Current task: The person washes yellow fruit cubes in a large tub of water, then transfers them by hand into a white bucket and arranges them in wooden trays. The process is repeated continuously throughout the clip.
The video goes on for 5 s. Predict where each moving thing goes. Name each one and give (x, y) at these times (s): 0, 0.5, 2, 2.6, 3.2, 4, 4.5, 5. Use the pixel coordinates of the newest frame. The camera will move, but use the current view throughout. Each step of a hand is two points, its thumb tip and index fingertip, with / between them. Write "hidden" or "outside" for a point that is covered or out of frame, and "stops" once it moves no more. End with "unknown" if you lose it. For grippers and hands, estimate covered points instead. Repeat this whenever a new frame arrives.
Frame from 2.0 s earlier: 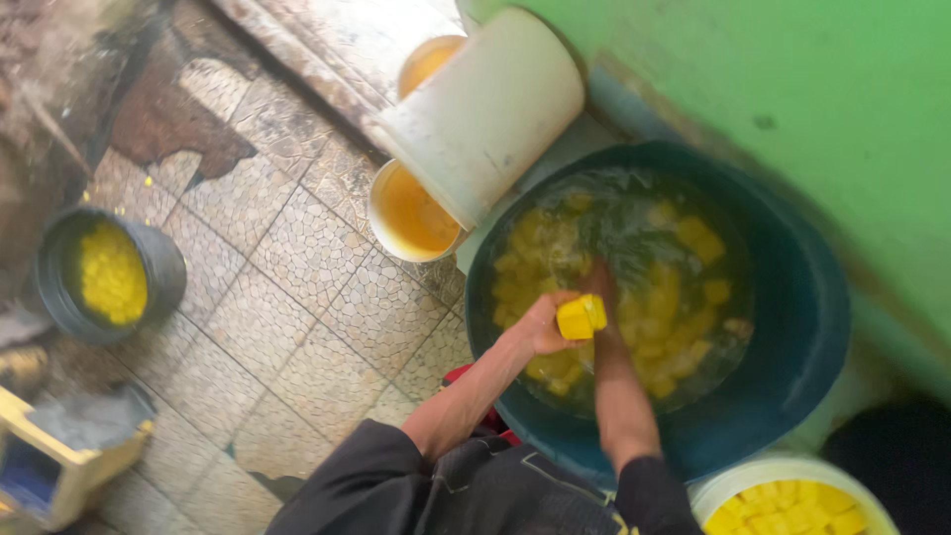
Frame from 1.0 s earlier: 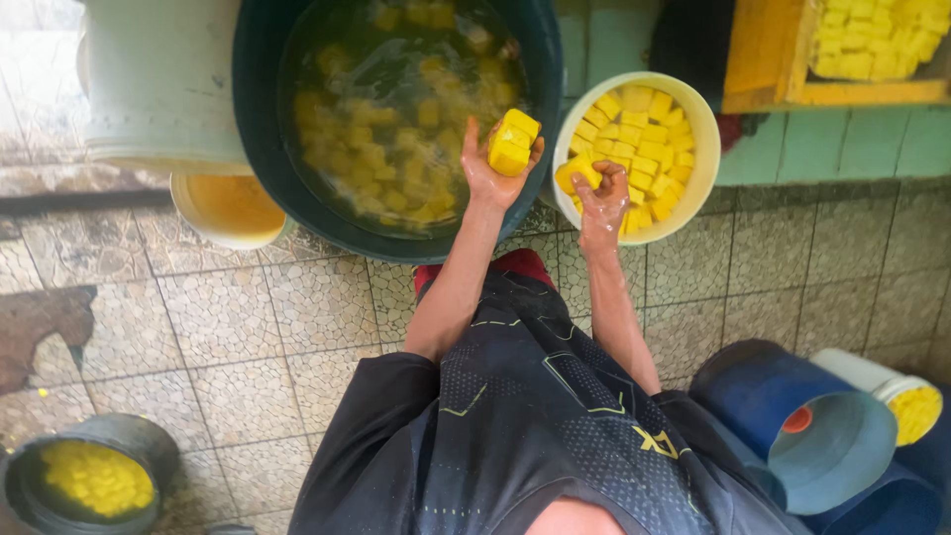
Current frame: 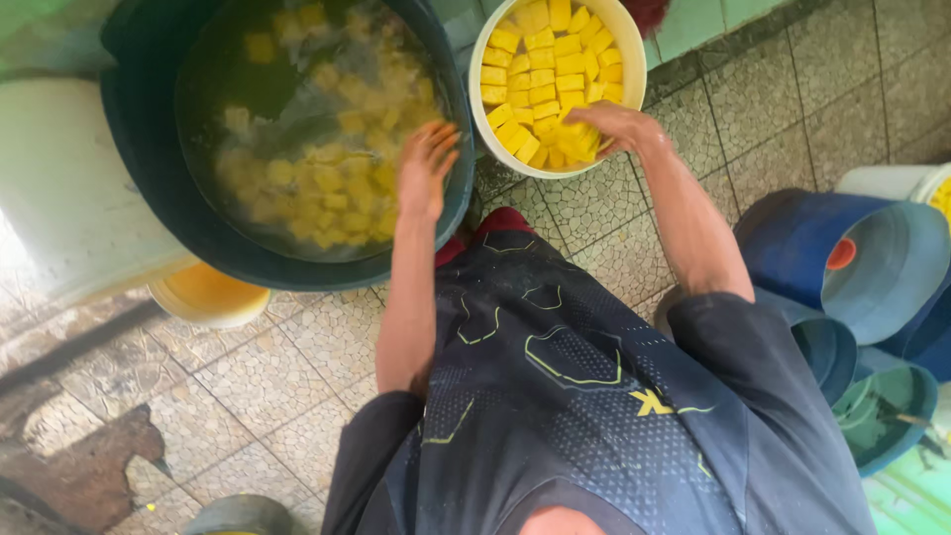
handful of yellow cubes: hidden hidden (322, 162) (282, 135) (257, 120) (259, 160) (228, 180) (209, 170)
left hand: (421, 134)/(436, 122) (394, 152)/(403, 143) (310, 155)/(313, 147) (263, 131)/(269, 110) (239, 140)/(236, 99) (228, 157)/(233, 130) (196, 191)/(210, 164) (188, 188)/(186, 157)
right hand: (565, 121)/(570, 120) (562, 145)/(603, 144) (335, 164)/(336, 149) (326, 34)/(333, 19) (282, 137)/(278, 107) (239, 156)/(231, 134) (269, 83)/(261, 68) (306, 117)/(311, 101)

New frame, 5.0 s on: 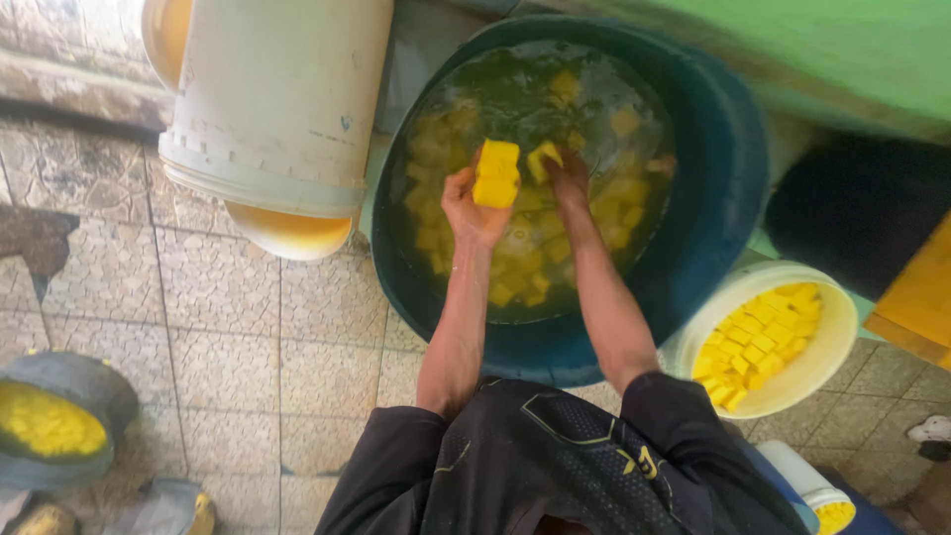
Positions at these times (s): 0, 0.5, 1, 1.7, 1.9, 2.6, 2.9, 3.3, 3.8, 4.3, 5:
handful of yellow cubes: (496, 174) (634, 264) (761, 353) hidden hidden hidden hidden hidden hidden hidden hidden
handful of yellow cubes: hidden hidden hidden hidden hidden hidden hidden hidden (509, 215) (513, 206) (523, 199)
left hand: (465, 170)/(486, 146) (573, 225)/(623, 218) (743, 333)/(743, 311) (616, 269)/(622, 261) (560, 250)/(565, 241) (497, 209)/(498, 179) (480, 210)/(482, 185) (487, 209)/(487, 183) (512, 185)/(522, 193) (499, 184)/(511, 182) (508, 185)/(528, 174)
right hand: (551, 161)/(558, 148) (624, 307)/(664, 294) (792, 367)/(772, 333) (740, 359)/(766, 336) (749, 365)/(776, 343) (527, 220)/(540, 187) (514, 212)/(516, 181) (514, 220)/(528, 188) (579, 198)/(598, 178) (591, 198)/(605, 185) (544, 209)/(549, 176)

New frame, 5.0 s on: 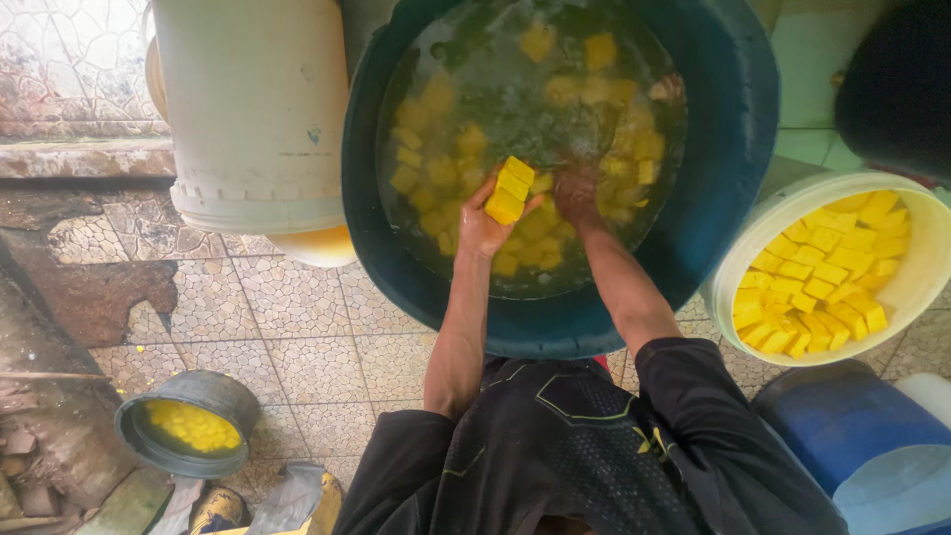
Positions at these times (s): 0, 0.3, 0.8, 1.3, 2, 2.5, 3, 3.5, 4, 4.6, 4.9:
handful of yellow cubes: (510, 190) (509, 184) (613, 202) (755, 219) (803, 191) (828, 213) hidden hidden hidden hidden hidden
handful of yellow cubes: hidden hidden hidden hidden hidden hidden hidden hidden (412, 220) (399, 226) (441, 220)
left hand: (490, 180)/(510, 164) (483, 173)/(509, 161) (556, 173)/(597, 170) (773, 236)/(781, 204) (491, 211)/(493, 198) (443, 205)/(449, 199) (459, 165)/(454, 139) (453, 153)/(446, 145) (384, 210)/(400, 199) (363, 219)/(382, 204) (407, 200)/(427, 196)
right hand: (552, 190)/(550, 154) (550, 195)/(553, 178) (614, 239)/(647, 214) (795, 225)/(775, 201) (795, 184)/(814, 185) (787, 202)/(812, 197) (519, 128)/(524, 107) (512, 127)/(527, 111) (409, 159)/(412, 142) (407, 168)/(411, 151) (523, 173)/(518, 149)

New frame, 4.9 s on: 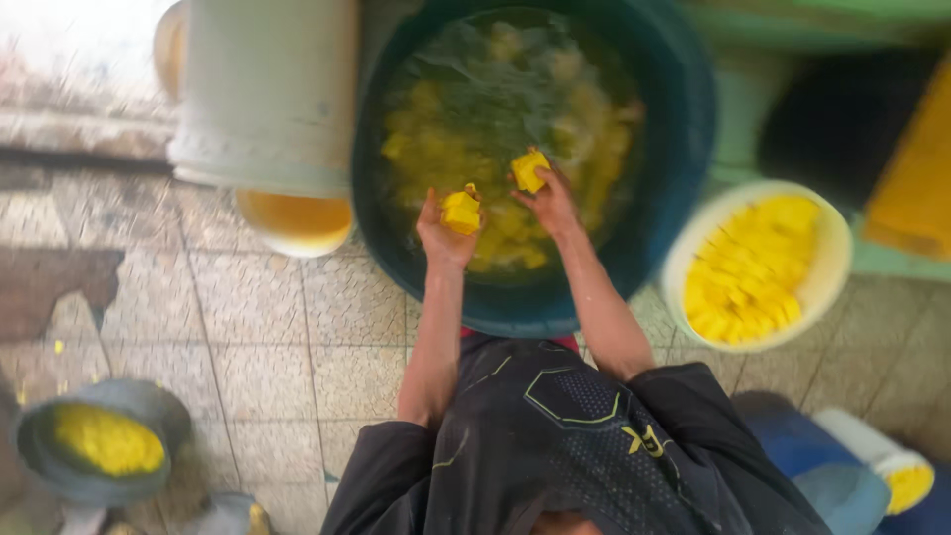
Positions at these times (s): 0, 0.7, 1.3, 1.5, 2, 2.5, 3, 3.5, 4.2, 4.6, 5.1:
handful of yellow cubes: (461, 211) (665, 272) (748, 254) (801, 210) hidden hidden hidden hidden hidden hidden hidden
handful of yellow cubes: hidden hidden hidden hidden hidden hidden hidden (477, 172) (640, 244) (782, 249) (750, 257)
left hand: (429, 190)/(449, 187) (614, 221)/(650, 223) (752, 249)/(751, 225) (710, 230)/(710, 218) (565, 217)/(566, 206) (470, 196)/(461, 179) (466, 179)/(470, 161) (482, 169)/(478, 158) (636, 228)/(649, 219) (776, 260)/(791, 223) (748, 256)/(752, 226)
right hand: (538, 172)/(532, 152) (673, 313)/(702, 274) (783, 250)/(771, 229) (829, 221)/(814, 207) (832, 228)/(828, 224) (594, 194)/(601, 174) (529, 158)/(533, 139) (541, 158)/(552, 144) (752, 286)/(780, 269) (747, 291)/(764, 270) (756, 300)/(772, 279)

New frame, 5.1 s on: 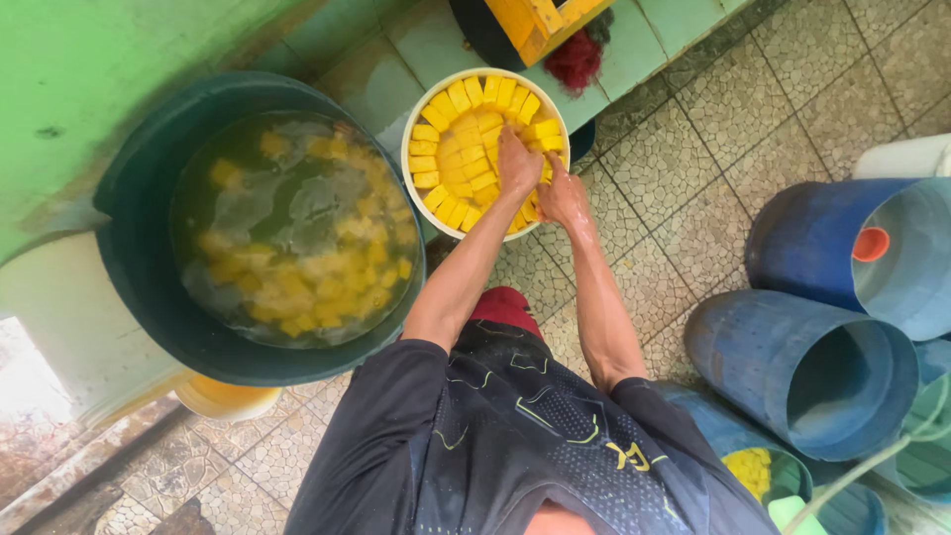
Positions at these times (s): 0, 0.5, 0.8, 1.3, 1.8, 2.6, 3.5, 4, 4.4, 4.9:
handful of yellow cubes: hidden hidden hidden hidden hidden (342, 250) (298, 276) (268, 273) (287, 277) (257, 280)
yellow cube: hidden hidden hidden hidden hidden hidden hidden hidden (327, 250) (317, 272)
left hand: (533, 150)/(516, 127) (522, 182)/(519, 162) (351, 268)/(337, 259) (338, 184)/(329, 170) (340, 189)/(336, 175) (326, 233)/(343, 230) (272, 277)/(285, 262) (254, 284)/(261, 260) (256, 272)/(262, 264) (232, 286)/(238, 266)
right hand: (544, 185)/(551, 154) (539, 212)/(545, 186) (379, 244)/(376, 225) (365, 185)/(378, 162) (362, 192)/(376, 171) (335, 242)/(338, 229) (319, 239)/(309, 214) (327, 232)/(333, 224) (310, 258)/(312, 243) (301, 271)/(309, 265)

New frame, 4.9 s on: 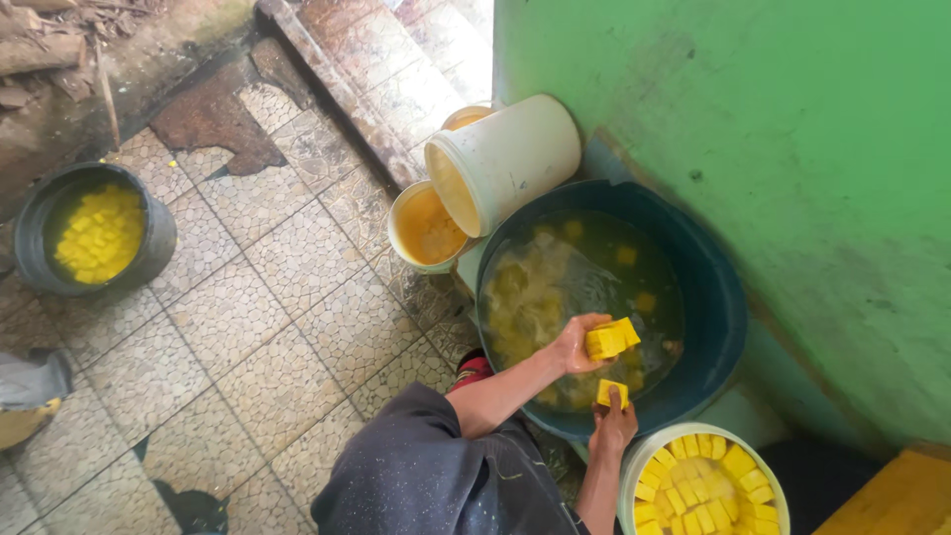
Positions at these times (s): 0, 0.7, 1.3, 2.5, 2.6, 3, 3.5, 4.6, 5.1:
handful of yellow cubes: (611, 339) (599, 398) (685, 394) hidden hidden hidden hidden hidden hidden
yellow cube: (612, 394) (640, 429) (699, 460) hidden hidden hidden hidden hidden hidden
left hand: (607, 314)/(627, 326) (620, 365)/(628, 383) (676, 364)/(700, 382) (609, 362)/(611, 362) (572, 330)/(574, 331) (549, 295)/(561, 279) (573, 331)/(593, 320) (571, 338)/(574, 339) (588, 334)/(596, 344)
right hand: (617, 382)/(617, 384) (656, 418)/(650, 411) (691, 463)/(717, 461) (694, 515)/(740, 513) (699, 520)/(734, 520) (578, 359)/(590, 352) (571, 386)/(585, 378) (589, 371)/(598, 366) (625, 359)/(643, 361)

